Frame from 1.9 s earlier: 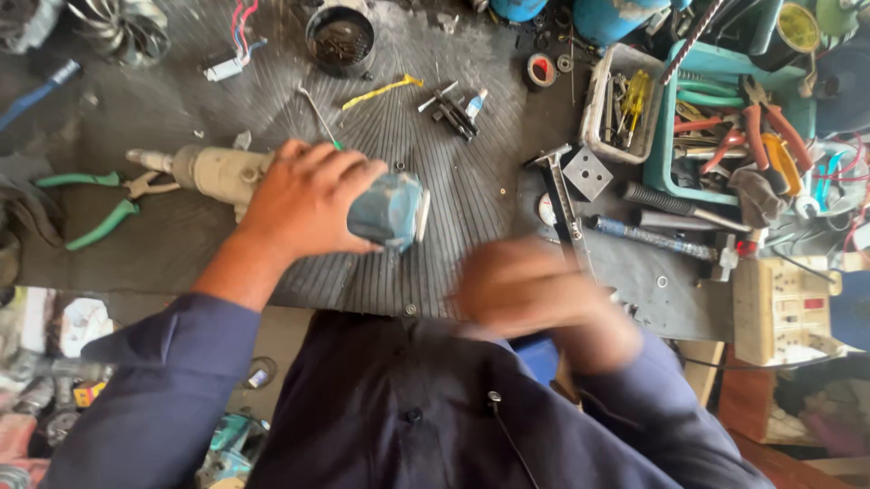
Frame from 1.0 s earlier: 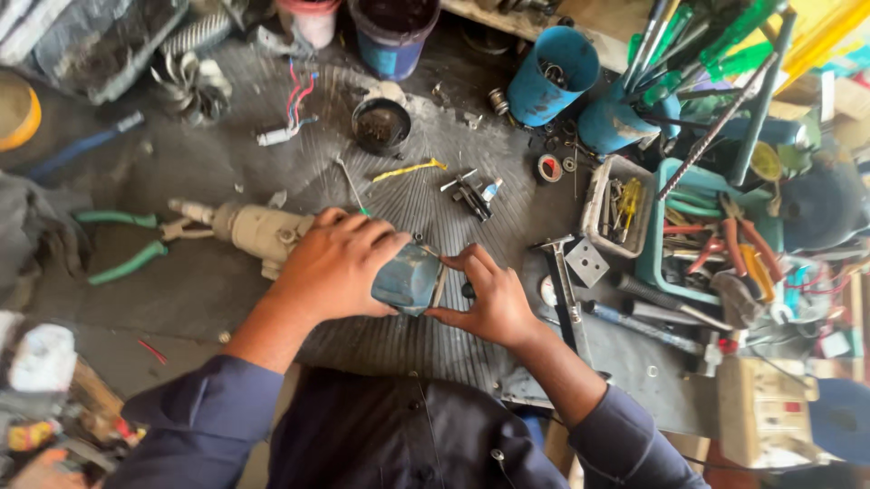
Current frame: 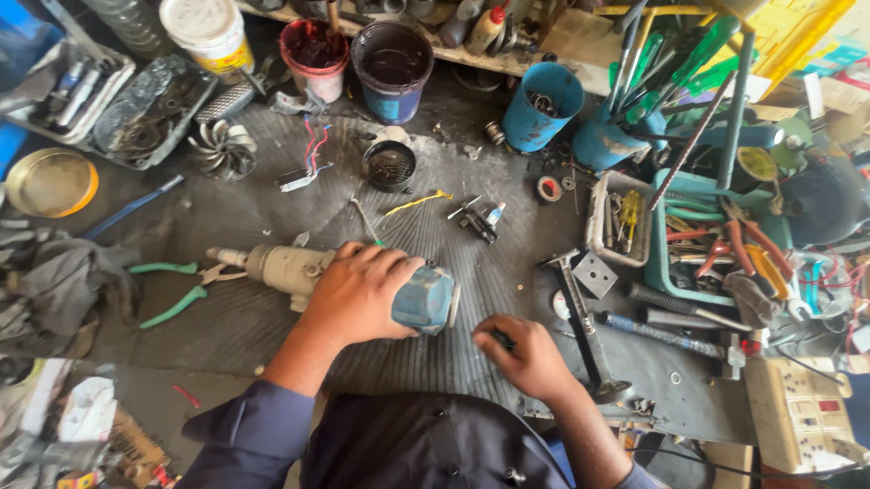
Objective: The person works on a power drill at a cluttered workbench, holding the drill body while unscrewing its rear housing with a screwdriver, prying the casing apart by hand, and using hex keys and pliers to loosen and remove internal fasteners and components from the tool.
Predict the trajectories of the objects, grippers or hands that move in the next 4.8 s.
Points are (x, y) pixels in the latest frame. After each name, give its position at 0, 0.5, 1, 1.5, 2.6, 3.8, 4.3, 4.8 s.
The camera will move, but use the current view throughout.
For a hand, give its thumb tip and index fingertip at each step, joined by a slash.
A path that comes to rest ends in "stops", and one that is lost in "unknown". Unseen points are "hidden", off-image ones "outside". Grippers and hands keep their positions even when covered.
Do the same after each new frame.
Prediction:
blue and grey power drill: (334, 281) (330, 283) (332, 282) (319, 278) (324, 269) (316, 269) (322, 271) (311, 272)
green-handled screwdriver: (500, 338) (500, 335) (499, 331) (423, 306) (427, 293) hidden (454, 287) (448, 305)
left hand: (411, 333)/(419, 259) (410, 334)/(418, 260) (410, 334)/(418, 261) (402, 332)/(420, 259) (389, 328)/(411, 259) (379, 328)/(410, 258) (384, 326)/(408, 256) (383, 323)/(399, 260)
right hand: (477, 341)/(479, 332) (529, 328)/(508, 329) (538, 326)/(520, 330) (422, 325)/(419, 320) (431, 288)/(423, 296) (410, 321)/(399, 323) (473, 275)/(455, 283) (414, 260)/(404, 268)

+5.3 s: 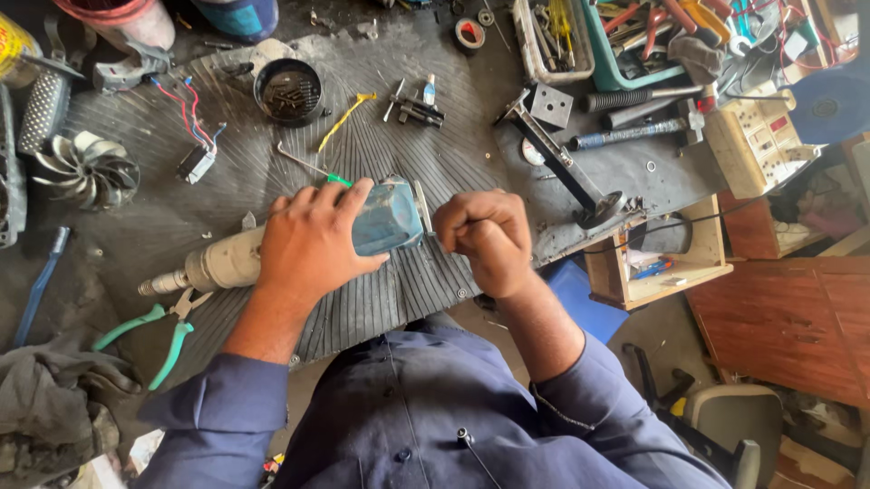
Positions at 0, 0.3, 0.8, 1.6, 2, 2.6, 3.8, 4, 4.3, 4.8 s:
green-handled screwdriver: (446, 234) hidden hidden (410, 182) (468, 205) (503, 167) (530, 168) (482, 176) (459, 168) (419, 180)
right hand: (469, 234)/(450, 247) (446, 236)/(428, 248) (378, 222)/(372, 235) (435, 183)/(421, 196) (429, 238)/(421, 177) (436, 240)/(405, 186) (549, 121)/(536, 124) (530, 105)/(528, 116) (474, 113)/(467, 121) (437, 154)/(421, 174)

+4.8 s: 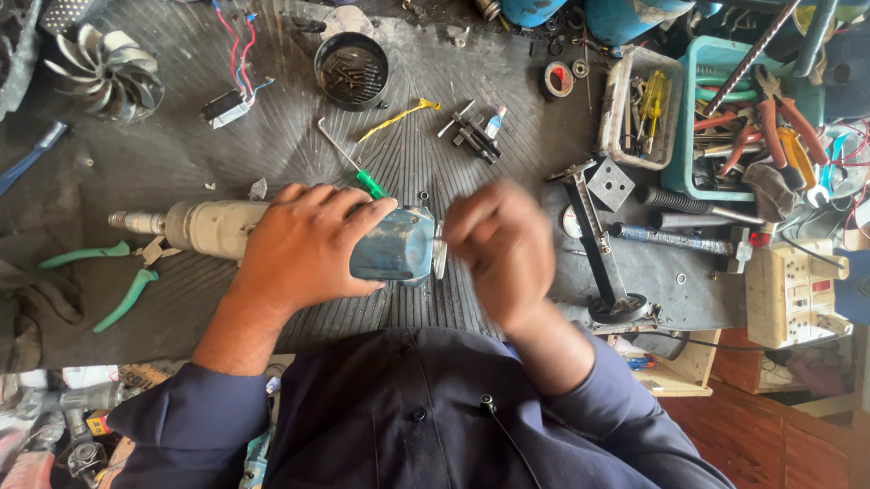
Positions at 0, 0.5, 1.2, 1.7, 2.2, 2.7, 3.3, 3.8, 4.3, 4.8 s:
blue and grey power drill: (276, 235) (276, 235) (277, 231) (278, 233) (278, 232) (276, 235) (298, 232) (319, 234) stops
green-handled screwdriver: (455, 236) (484, 197) (488, 201) (480, 210) (473, 220) (498, 253) (520, 281) (576, 272) stops
silver metal bearing end plate: (440, 251) (441, 250) (440, 250) (442, 252) (441, 247) (475, 265) (493, 268) (520, 259) stops
right hand: (486, 221)/(459, 231) (498, 131)/(486, 139) (521, 126)/(508, 126) (501, 142)/(485, 143) (490, 175)/(479, 182) (480, 187)/(473, 199) (498, 279)/(496, 253) (453, 294)/(454, 244) (447, 289)/(428, 246) (453, 275)/(426, 244)

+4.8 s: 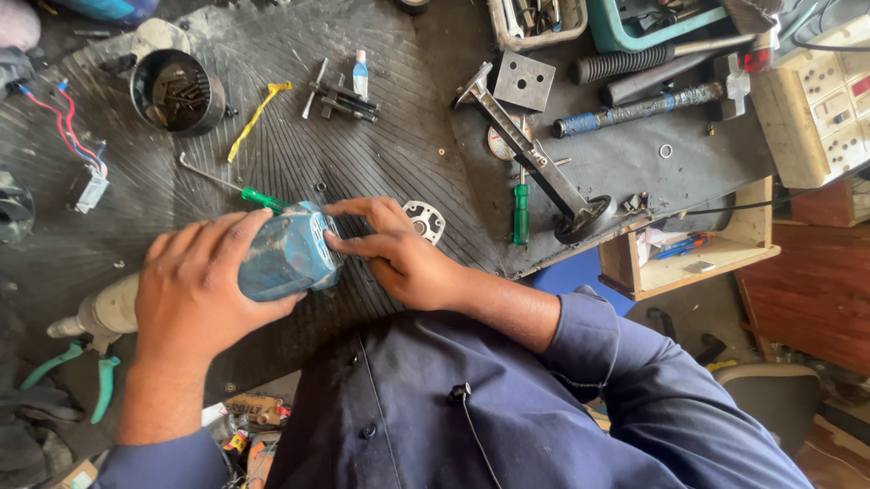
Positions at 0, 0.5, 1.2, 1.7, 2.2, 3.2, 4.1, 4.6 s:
blue and grey power drill: (204, 280) (207, 281) (199, 282) (185, 289) (182, 292) (199, 291) (246, 274) (247, 284)
silver metal bearing end plate: (423, 223) (423, 223) (416, 227) (383, 177) (272, 70) stops
left hand: (290, 291)/(263, 213) (291, 291)/(263, 214) (293, 293)/(262, 213) (294, 295)/(259, 213) (291, 293)/(254, 216) outside (289, 291)/(232, 234) outside
right hand: (378, 259)/(323, 244) (383, 255)/(326, 244) (424, 259)/(419, 193) (389, 185)/(377, 154) (287, 54)/(280, 14) (312, 300)/(235, 233) (340, 321)/(306, 285) (323, 283)/(259, 244)

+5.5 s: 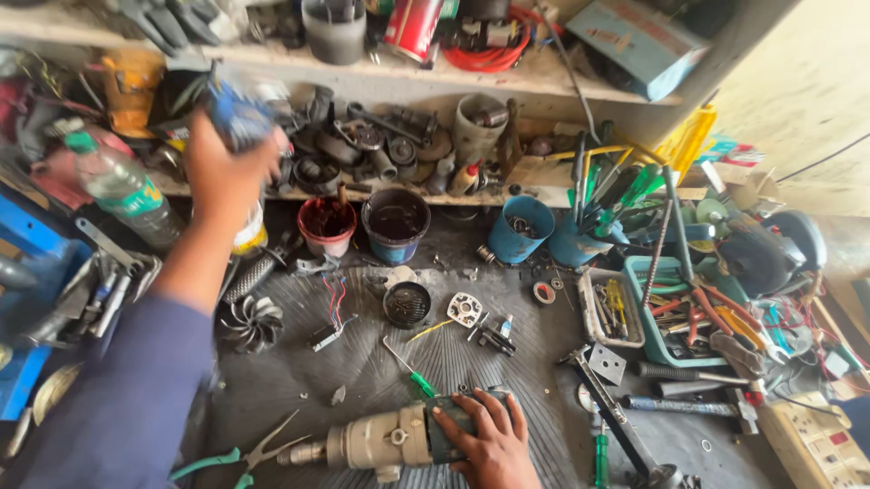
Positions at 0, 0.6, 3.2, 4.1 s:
hex key set in blue holder: (242, 120) (341, 461) outside outside
left hand: (282, 122)/(249, 102) (360, 486)/(362, 444) outside/(297, 461) outside
right hand: (458, 476)/(434, 410) (446, 464)/(440, 389) (377, 413)/(361, 389) outside

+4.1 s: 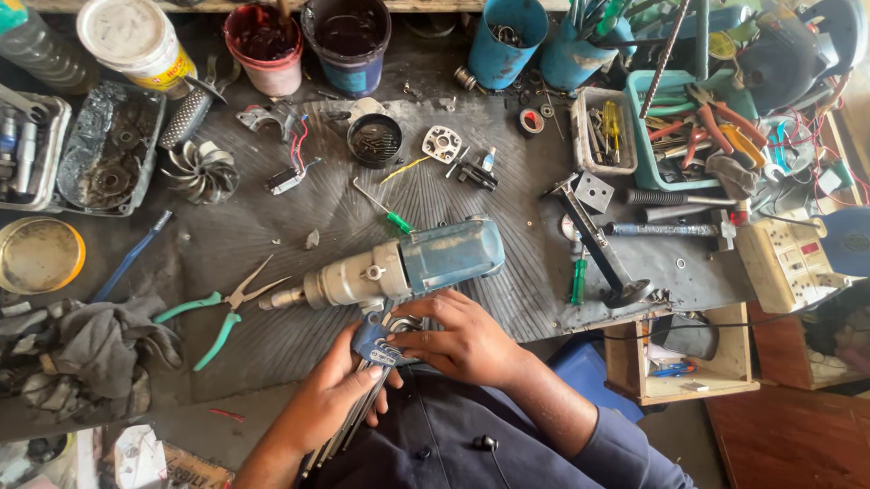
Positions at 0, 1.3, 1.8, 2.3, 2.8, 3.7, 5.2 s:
hex key set in blue holder: (359, 380) (455, 404) (463, 391) (364, 368) (272, 221) stops
single long hex key: hidden hidden hidden (561, 253) (464, 379) (438, 303) (411, 211)
left hand: (375, 367)/(381, 323) (450, 380)/(456, 345) (486, 386)/(472, 342) (377, 391)/(369, 334) (331, 273)/(341, 239) (430, 356)/(438, 345) (435, 287)/(404, 235)
right hand: (408, 359)/(391, 340) (499, 347)/(468, 355) (502, 362)/(485, 352) (594, 209)/(590, 210) (454, 344)/(461, 323) (459, 335)/(474, 298) (415, 212)/(401, 202)

